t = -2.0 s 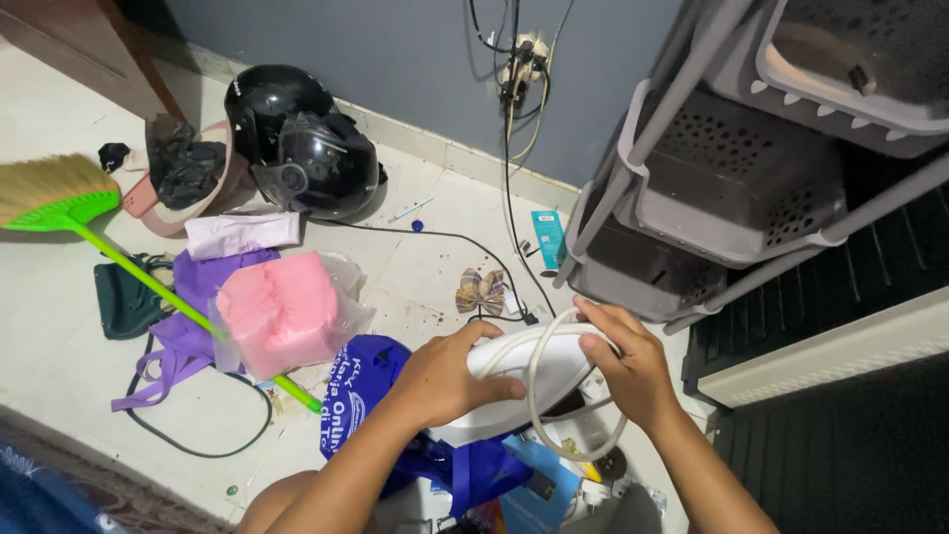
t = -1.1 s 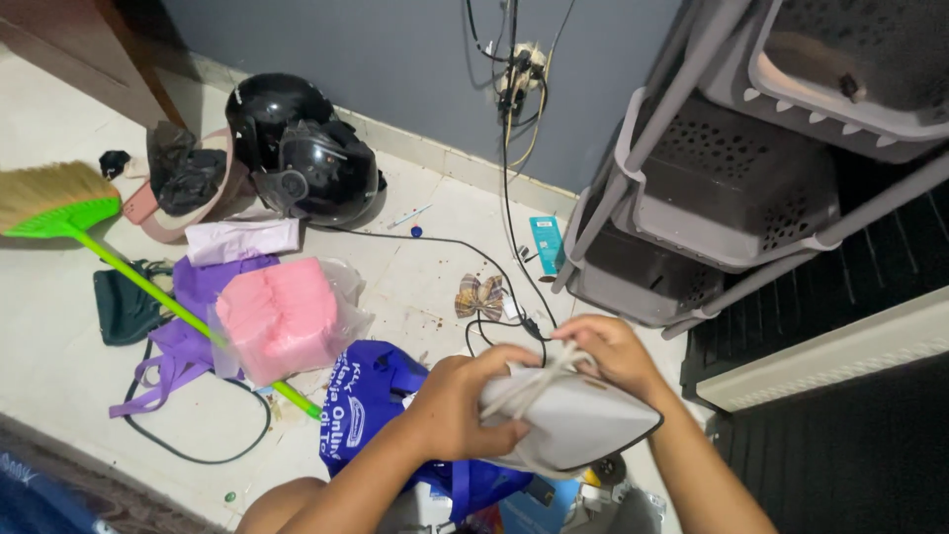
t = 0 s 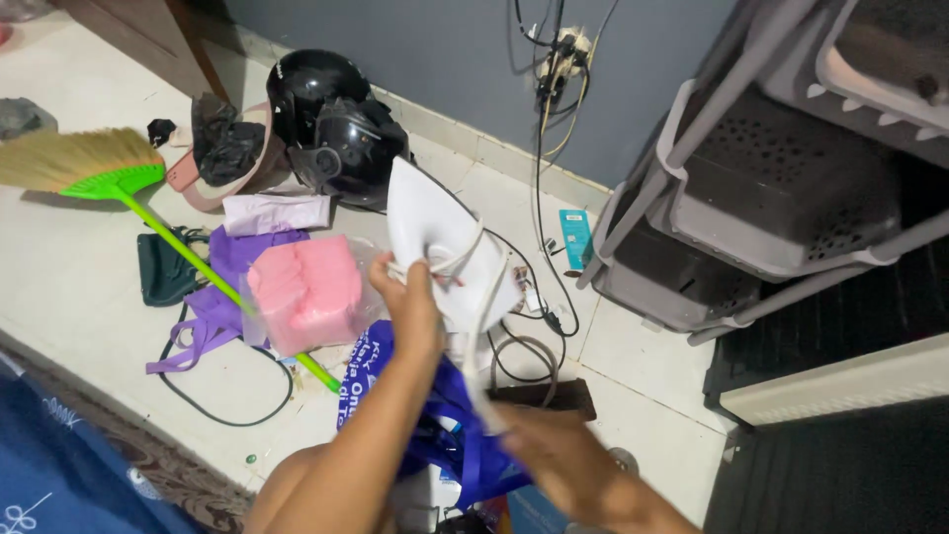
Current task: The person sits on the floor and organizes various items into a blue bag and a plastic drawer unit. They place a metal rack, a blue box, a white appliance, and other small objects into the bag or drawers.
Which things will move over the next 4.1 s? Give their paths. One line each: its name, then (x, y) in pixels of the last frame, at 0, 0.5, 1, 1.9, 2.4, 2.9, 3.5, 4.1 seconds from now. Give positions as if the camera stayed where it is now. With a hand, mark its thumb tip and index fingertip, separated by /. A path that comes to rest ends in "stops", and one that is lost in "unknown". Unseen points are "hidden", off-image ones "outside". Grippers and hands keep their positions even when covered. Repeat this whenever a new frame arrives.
white clothes iron with cord: (445, 255) (540, 317) (467, 321) (500, 343) (496, 351) (570, 362) (659, 335) (631, 235)
left hand: (423, 268)/(396, 255) (468, 284)/(499, 302) (413, 269)/(439, 293) (488, 331)/(472, 310) (536, 349)/(518, 332) (602, 461)/(592, 358) (544, 370)/(540, 350) (519, 325)/(517, 320)
right hand: (514, 434)/(483, 407) (550, 375)/(540, 369) (566, 358)/(565, 362) (568, 357)/(595, 372) (514, 403)/(537, 342) (570, 401)/(575, 394) (664, 334)/(684, 339) (635, 266)/(641, 277)

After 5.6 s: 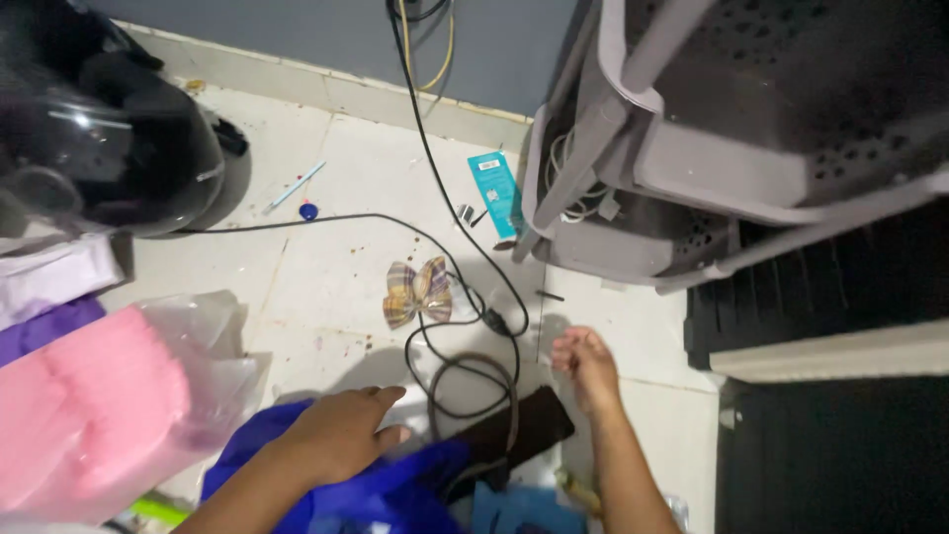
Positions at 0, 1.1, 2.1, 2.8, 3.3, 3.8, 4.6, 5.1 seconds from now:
plaid hair bow: (417, 292) (417, 292) (426, 281) (250, 439) (157, 479) (199, 486) outside hidden
white USB charger: (466, 301) (466, 301) hidden (462, 291) (451, 301) (410, 349) (258, 452) (269, 449)
left hand: (406, 432)/(402, 390) outside/(440, 476) (422, 478)/(426, 439) (253, 439)/(261, 397) (183, 466)/(199, 483) (216, 474)/(232, 485) outside outside
right hand: (567, 346)/(568, 338) (553, 330)/(560, 318) (424, 315)/(419, 307) (478, 301)/(462, 282) (465, 292)/(474, 273) (412, 345)/(407, 327) (275, 468)/(267, 423) (269, 473)/(292, 377)

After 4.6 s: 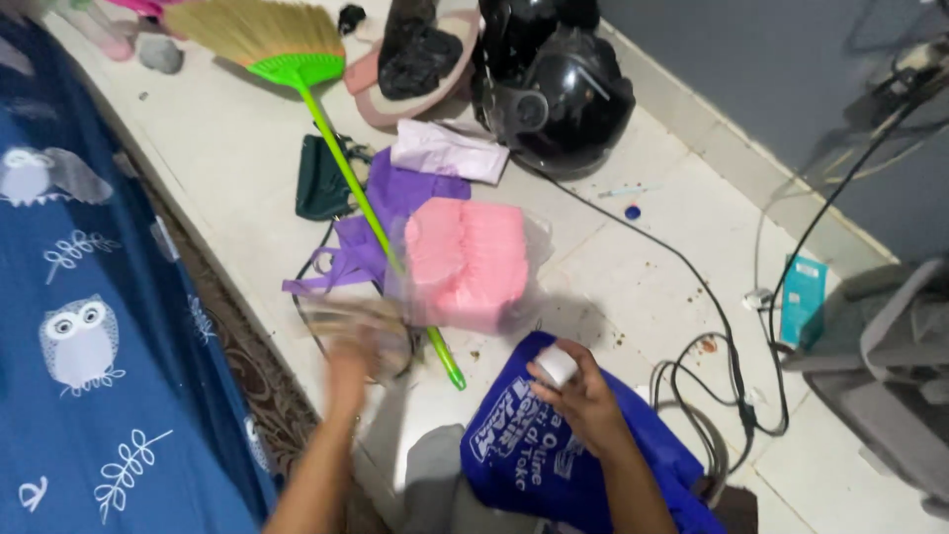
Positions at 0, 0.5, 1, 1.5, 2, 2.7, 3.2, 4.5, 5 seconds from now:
white USB charger: (555, 365) (571, 370) (638, 370) (521, 320) (476, 276) stops
small black hair clip: (768, 304) (768, 304) (768, 304) (768, 304) (768, 304) (768, 304) hidden (615, 350) hidden
left hand: (347, 340)/(360, 339) (275, 317)/(287, 311) (425, 335)/(421, 314) (438, 341)/(437, 324) (450, 357)/(452, 343) (526, 367)/(529, 347) unknown
right hand: (556, 384)/(561, 349) (558, 384)/(604, 333) (623, 377)/(638, 354) (528, 293)/(522, 297) (646, 348)/(637, 358) (713, 344)/(718, 326) (733, 317)/(756, 303) (608, 346)/(608, 342) (691, 369)/(702, 358)

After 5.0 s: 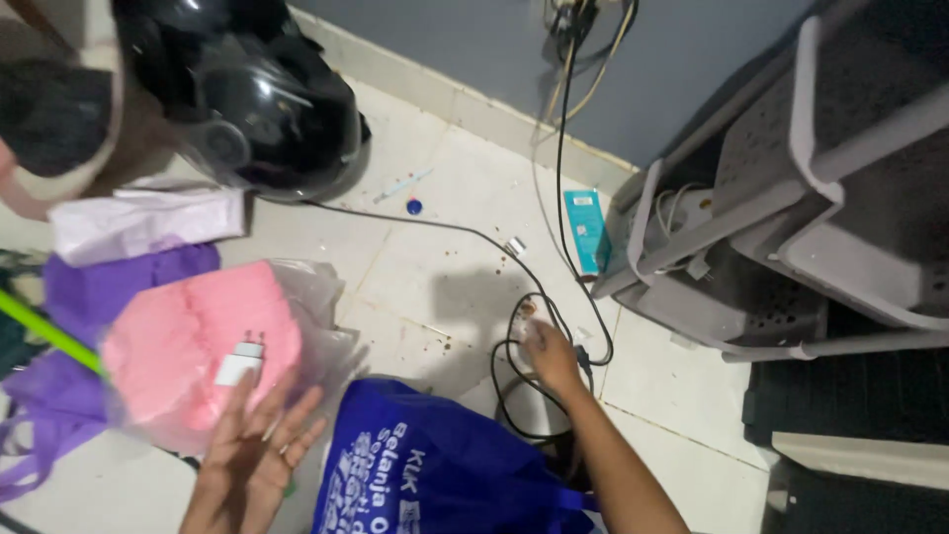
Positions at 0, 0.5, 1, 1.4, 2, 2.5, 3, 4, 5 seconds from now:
blue tote bag: (423, 467) (423, 467) (423, 467) (423, 467) (423, 467) (423, 467) (423, 467) (401, 448) (377, 439)
teal and tan flat packet: (586, 231) (588, 225) (576, 230) (538, 294) (486, 404) (740, 436) outside hidden hidden
small round metal object: hidden hidden hidden hidden hidden (643, 527) (643, 527) (643, 527) (619, 504)
left hand: (260, 441)/(253, 369) (273, 402)/(274, 380) (271, 428)/(285, 411) (372, 419)/(380, 389) (420, 446)/(403, 432) (697, 503)/(678, 438) (678, 512)/(655, 439) outside outside/(482, 514)
right hand: (525, 337)/(533, 320) (558, 250)/(576, 262) (599, 265)/(610, 255) (592, 346)/(606, 329) (575, 391)/(579, 363) outside/(804, 459) outside (735, 478)/(708, 421) (630, 484)/(617, 468)

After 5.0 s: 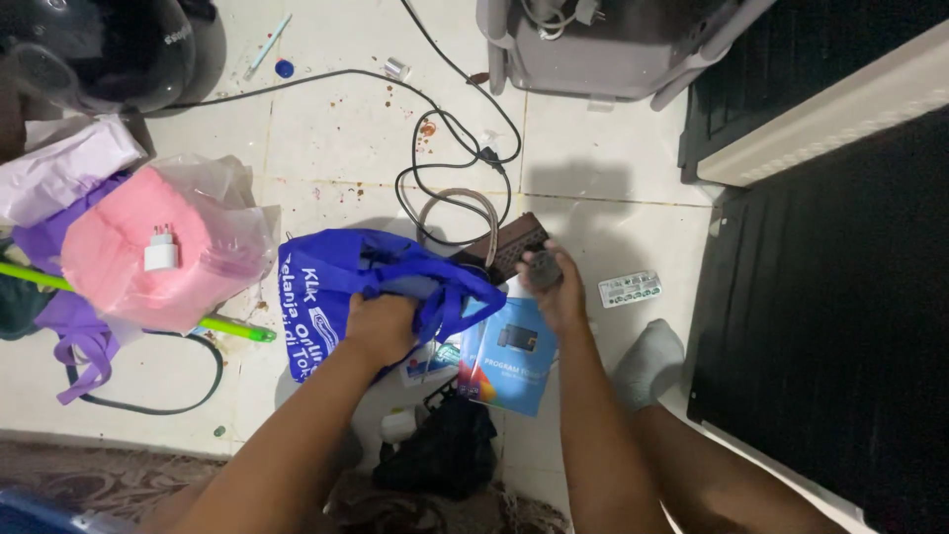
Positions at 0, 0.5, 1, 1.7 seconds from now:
blue tote bag: (371, 297) (379, 302) (367, 302) (349, 303)
left hand: (414, 330)/(413, 311) (279, 301)/(270, 285) unknown
right hand: (557, 253)/(548, 245) (428, 276)/(429, 246) (492, 356)/(567, 340) (543, 351)/(551, 334)

